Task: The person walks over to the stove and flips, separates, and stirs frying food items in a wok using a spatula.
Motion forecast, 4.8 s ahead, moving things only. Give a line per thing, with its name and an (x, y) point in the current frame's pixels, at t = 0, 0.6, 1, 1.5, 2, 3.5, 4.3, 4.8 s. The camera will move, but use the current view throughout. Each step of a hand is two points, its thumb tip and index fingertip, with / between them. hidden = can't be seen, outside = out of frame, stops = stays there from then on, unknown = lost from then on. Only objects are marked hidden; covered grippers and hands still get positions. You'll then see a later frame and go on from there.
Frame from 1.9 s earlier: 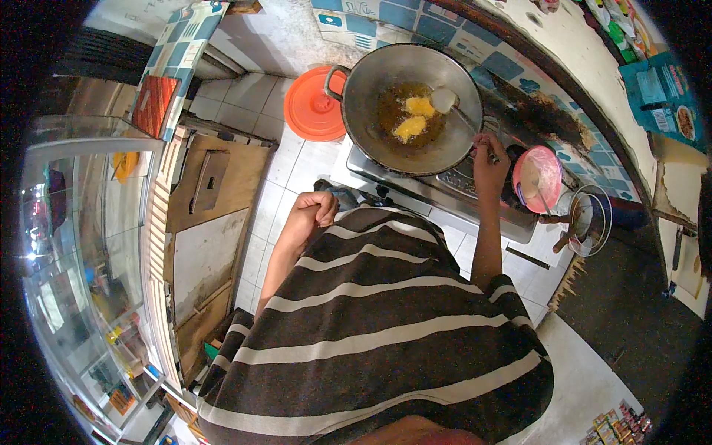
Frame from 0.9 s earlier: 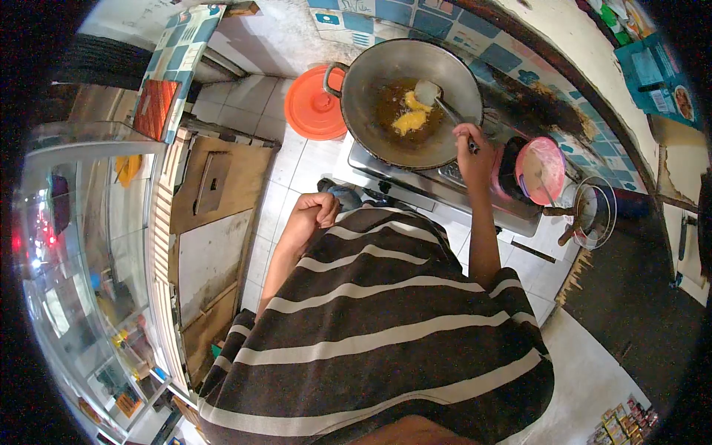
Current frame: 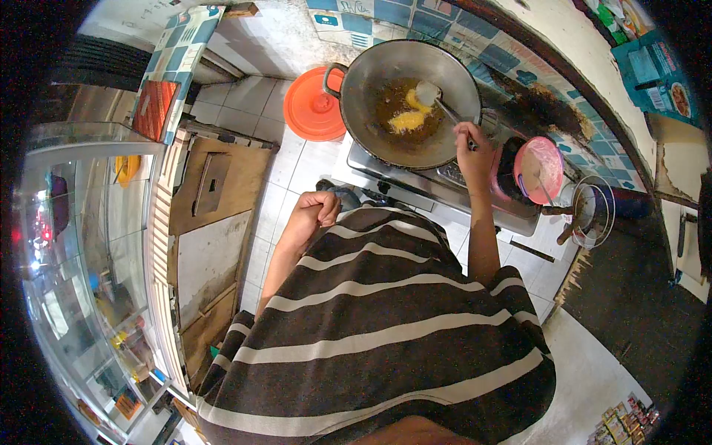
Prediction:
long metal spatula: (446, 110) (452, 109) (461, 106) (459, 115) (457, 120) (458, 126) stops
right hand: (461, 132)/(458, 132) (472, 126)/(466, 127) (484, 125)/(477, 126) (478, 138)/(475, 137) (467, 149)/(467, 145) (469, 129)/(472, 133) (474, 135)/(472, 137) (475, 139)/(472, 140)

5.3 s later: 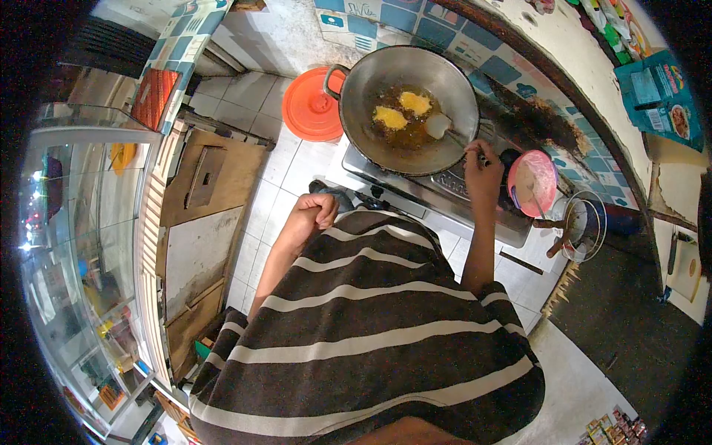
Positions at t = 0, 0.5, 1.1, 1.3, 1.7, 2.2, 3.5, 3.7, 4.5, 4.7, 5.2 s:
long metal spatula: (456, 138) (455, 147) (441, 149) (439, 144) (435, 147) (439, 151) (401, 157) (401, 156) (424, 156) (425, 152) (455, 145)
yellow battered fritter: (415, 102) (415, 102) (416, 108) (417, 109) (419, 110) (420, 110) (419, 112) (419, 112) (419, 112) (420, 117) (418, 119)
right hand: (472, 150)/(468, 150) (472, 149)/(470, 151) (463, 144)/(459, 147) (465, 140)/(459, 146) (462, 139)/(456, 149) (459, 145)/(462, 152) (409, 168)/(412, 164) (407, 161)/(409, 163) (434, 153)/(436, 157) (439, 153)/(433, 158) (461, 163)/(459, 161)

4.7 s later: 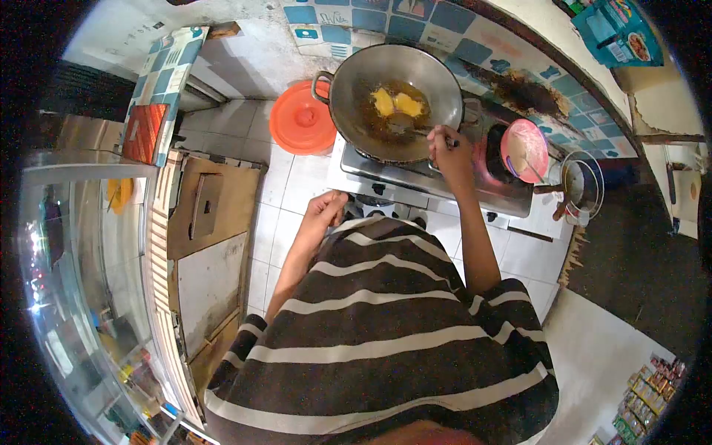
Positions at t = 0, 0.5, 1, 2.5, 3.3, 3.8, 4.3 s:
long metal spatula: (421, 132) (446, 122) (436, 122) (434, 120) (433, 116) (428, 115) (427, 140)
yellow battered fritter: (408, 105) (406, 107) (406, 104) (397, 101) (394, 100) (385, 95) (392, 98)
left hand: (344, 195)/(336, 214) (350, 195)/(346, 214) (354, 183)/(348, 202) (343, 185)/(340, 203) (346, 182)/(343, 200) (343, 181)/(341, 200) (356, 175)/(351, 194)
right hand: (434, 131)/(429, 137) (456, 137)/(453, 137) (443, 134)/(443, 134) (451, 129)/(449, 133) (457, 129)/(451, 129) (463, 131)/(458, 130) (467, 158)/(460, 160)

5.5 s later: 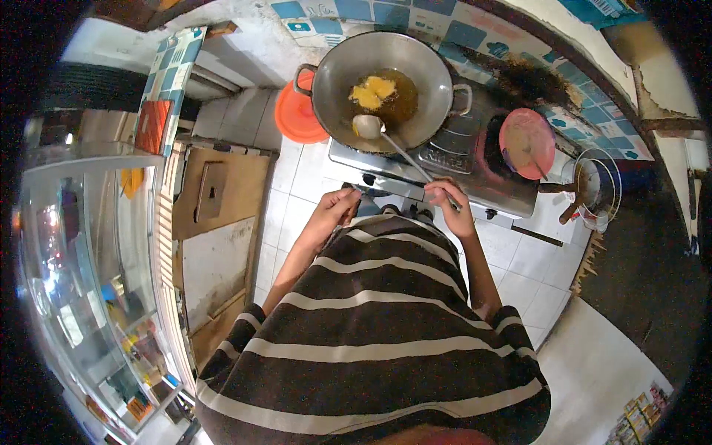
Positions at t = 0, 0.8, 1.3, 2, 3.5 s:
long metal spatula: (402, 151) (400, 164) (379, 166) (374, 156) (401, 137)
left hand: (357, 195)/(351, 211) (342, 224)/(336, 242) (306, 234)/(300, 248) (296, 235)/(291, 249) (350, 289)/(354, 293)
right hand: (437, 191)/(429, 189) (430, 201)/(423, 200) (410, 203)/(404, 202) (403, 187)/(398, 186) (428, 148)/(425, 150)

